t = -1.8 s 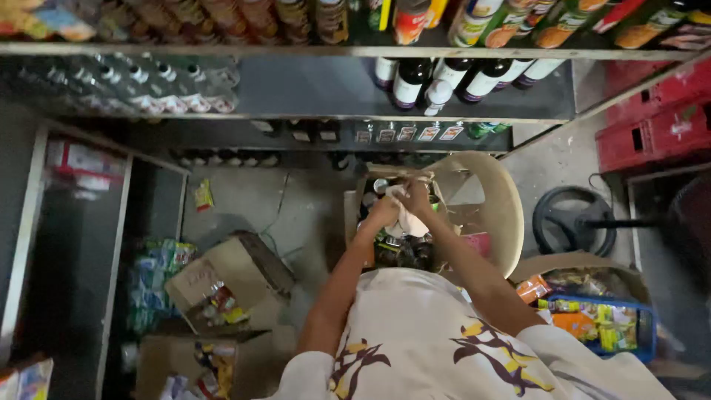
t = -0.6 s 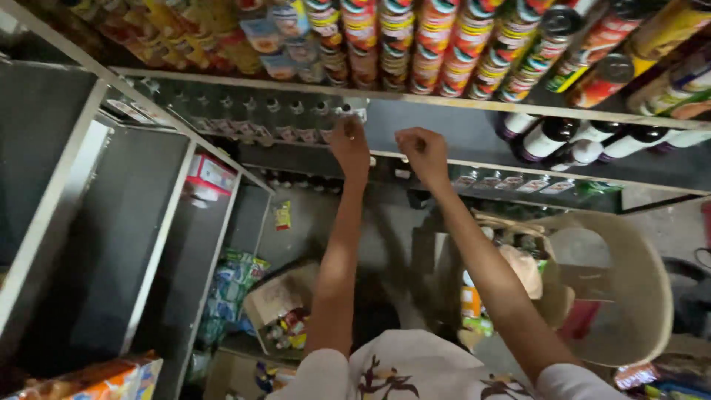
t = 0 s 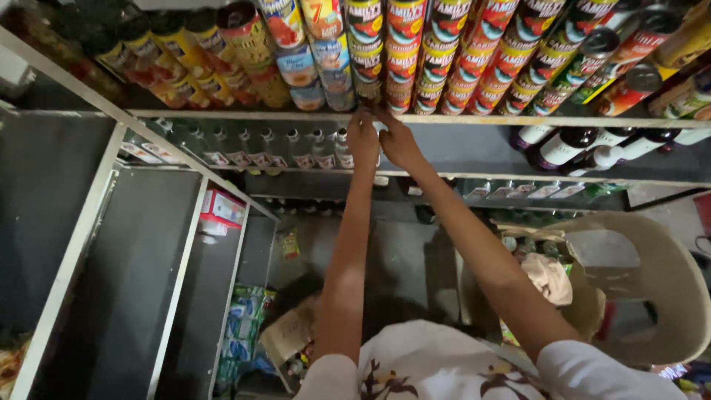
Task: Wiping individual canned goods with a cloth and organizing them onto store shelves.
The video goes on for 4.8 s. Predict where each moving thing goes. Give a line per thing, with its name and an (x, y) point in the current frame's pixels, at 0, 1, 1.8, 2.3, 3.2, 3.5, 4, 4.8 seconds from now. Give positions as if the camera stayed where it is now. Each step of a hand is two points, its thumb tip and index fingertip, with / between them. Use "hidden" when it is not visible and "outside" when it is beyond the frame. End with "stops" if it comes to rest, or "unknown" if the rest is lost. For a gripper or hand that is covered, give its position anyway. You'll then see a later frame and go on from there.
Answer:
left hand: (366, 113)/(363, 107) (363, 107)/(361, 102) (370, 113)/(368, 111) (373, 111)/(372, 111) (374, 105)/(373, 99) (373, 102)/(376, 103) (379, 103)/(374, 93) (386, 119)/(383, 109)
right hand: (384, 134)/(374, 106) (370, 125)/(372, 103) (372, 138)/(374, 110) (375, 143)/(378, 118) (366, 140)/(372, 121) (364, 140)/(370, 121) (367, 140)/(367, 123) (389, 143)/(390, 116)

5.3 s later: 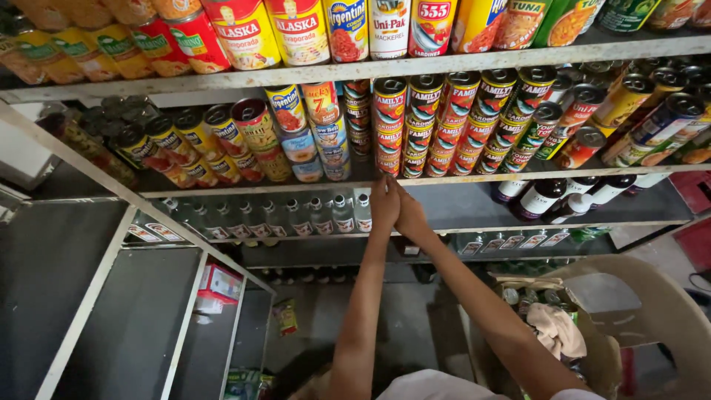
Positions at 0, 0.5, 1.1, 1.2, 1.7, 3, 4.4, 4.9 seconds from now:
stack of red Family's sardine cans: (389, 127) (389, 121) (389, 118) (390, 119) (390, 120) (403, 123) stops
left hand: (391, 178)/(390, 175) (392, 170)/(392, 171) (392, 165)/(394, 168) (392, 164)/(394, 166) (393, 163)/(394, 166) (420, 178)/(418, 170) (414, 161)/(412, 165) (416, 162)/(415, 164)
right hand: (385, 208)/(392, 174) (382, 201)/(388, 172) (381, 197)/(385, 175) (381, 197)/(384, 175) (381, 193)/(382, 178) (424, 193)/(424, 170) (398, 197)/(405, 166) (395, 198)/(405, 169)

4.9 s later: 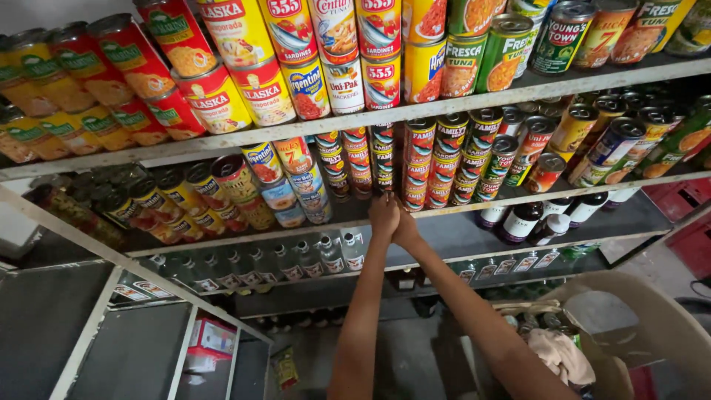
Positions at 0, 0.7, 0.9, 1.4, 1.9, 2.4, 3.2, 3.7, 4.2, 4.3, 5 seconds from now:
left hand: (392, 192)/(392, 195) (395, 194)/(391, 191) (400, 198)/(398, 199) (416, 204)/(411, 200) (408, 196)/(408, 192) (411, 193)/(408, 195) (416, 198)/(415, 192) (430, 207)/(430, 200) (436, 202)/(436, 196) (437, 200)/(434, 191) (438, 190)/(430, 181)
right hand: (378, 229)/(384, 200) (377, 228)/(386, 198) (394, 233)/(391, 217) (415, 226)/(415, 202) (405, 226)/(412, 193) (401, 227)/(407, 199) (411, 224)/(411, 214) (444, 219)/(439, 194) (437, 220)/(438, 194) (433, 218)/(439, 192) (428, 216)/(438, 189)

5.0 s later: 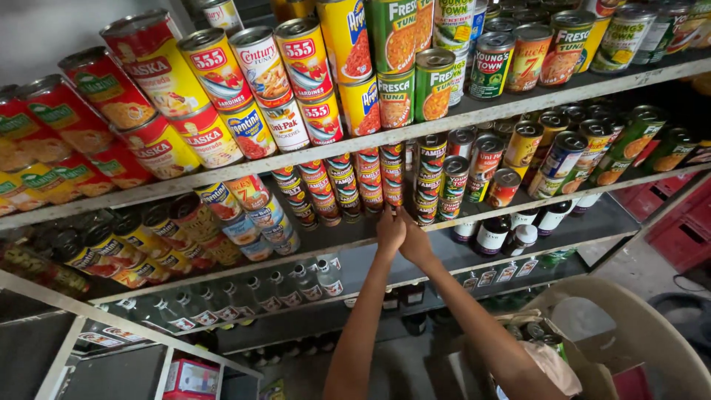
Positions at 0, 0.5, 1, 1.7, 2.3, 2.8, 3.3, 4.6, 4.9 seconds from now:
beige wiping cloth: (552, 368) (552, 368) (552, 368) (552, 368) (552, 368) (552, 368) hidden (523, 334) (522, 332)
stack of black-and-yellow Family's sardine cans: (429, 179) (429, 179) (426, 164) (418, 168) (422, 169) (422, 170) (422, 170) hidden hidden
left hand: (400, 206)/(392, 197) (415, 218)/(417, 212) (425, 223)/(418, 208) (420, 203)/(416, 200) (426, 202)/(426, 204) (456, 229)/(452, 213) (457, 232)/(451, 219) (493, 352)/(493, 358) (506, 385)/(505, 377)
right hand: (392, 231)/(399, 205) (418, 235)/(418, 217) (427, 231)/(428, 207) (415, 222)/(421, 198) (415, 225)/(426, 198) (464, 239)/(463, 217) (465, 240)/(463, 217) (503, 356)/(504, 319) (525, 359)/(530, 334)

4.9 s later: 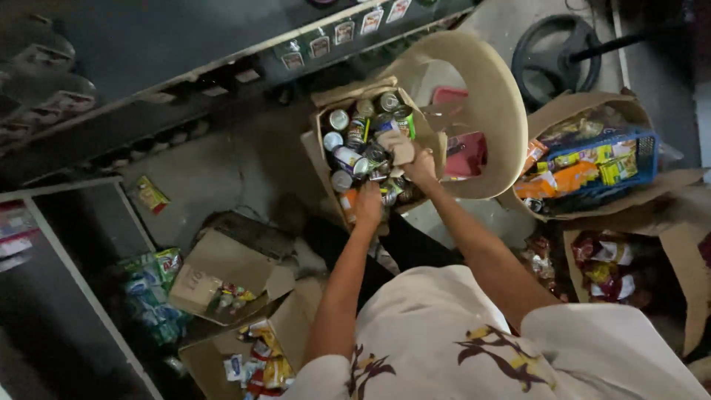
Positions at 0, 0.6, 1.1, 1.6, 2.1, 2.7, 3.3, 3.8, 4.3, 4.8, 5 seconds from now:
beige wiping cloth: (397, 146) (420, 151) (412, 172) (443, 215) (496, 175) (447, 279) (430, 224) (433, 272) (458, 256) (465, 284) (461, 236)
green-and-yellow Young's Town can: hidden (390, 156) (394, 162) (400, 166) (373, 145) (377, 150) (376, 147) (378, 152) (380, 159) (384, 169) (393, 168)
left hand: (374, 199)/(375, 190) (408, 167)/(385, 148) (417, 161)/(410, 131) (430, 181)/(408, 135) (389, 143)/(367, 114) (352, 120)/(376, 100) (356, 124)/(374, 103) (364, 156)/(371, 123) (375, 137)/(387, 119) (356, 140)/(377, 129) (370, 150)/(384, 133)
right hand: (397, 171)/(406, 144) (447, 155)/(421, 134) (408, 153)/(407, 133) (427, 174)/(415, 157) (523, 109)/(498, 92) (405, 202)/(408, 163) (413, 165)/(419, 147) (387, 173)/(379, 135) (407, 177)/(432, 114) (399, 196)/(421, 142) (417, 144)/(411, 123)

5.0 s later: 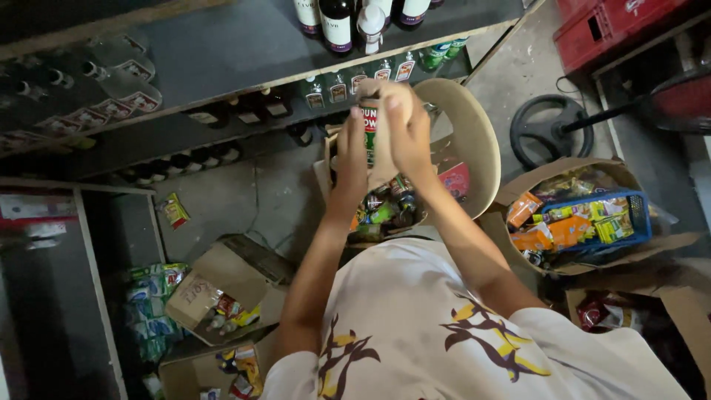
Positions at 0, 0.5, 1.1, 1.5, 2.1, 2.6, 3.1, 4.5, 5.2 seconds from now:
beige wiping cloth: (391, 120) (388, 118) (399, 120) (377, 112) (381, 108) (361, 130) (354, 125) (393, 173) (363, 169)
green-and-yellow Young's Town can: (369, 130) (368, 132) (380, 138) (362, 145) (375, 141) (375, 163) (357, 160) (364, 170) (205, 92)
left hand: (352, 114)/(367, 109) (358, 119)/(368, 112) (369, 120)/(377, 113) (373, 145)/(341, 109) (366, 127)/(368, 119) (367, 142)/(374, 138) (358, 141)/(355, 136) (381, 185)/(364, 148) (217, 105)/(175, 83)
right hand: (384, 101)/(383, 90) (375, 109)/(391, 83) (400, 103)/(395, 88) (381, 129)/(387, 93) (391, 102)/(385, 104) (377, 112)/(371, 119) (354, 111)/(352, 106) (398, 165)/(396, 143) (235, 117)/(228, 81)

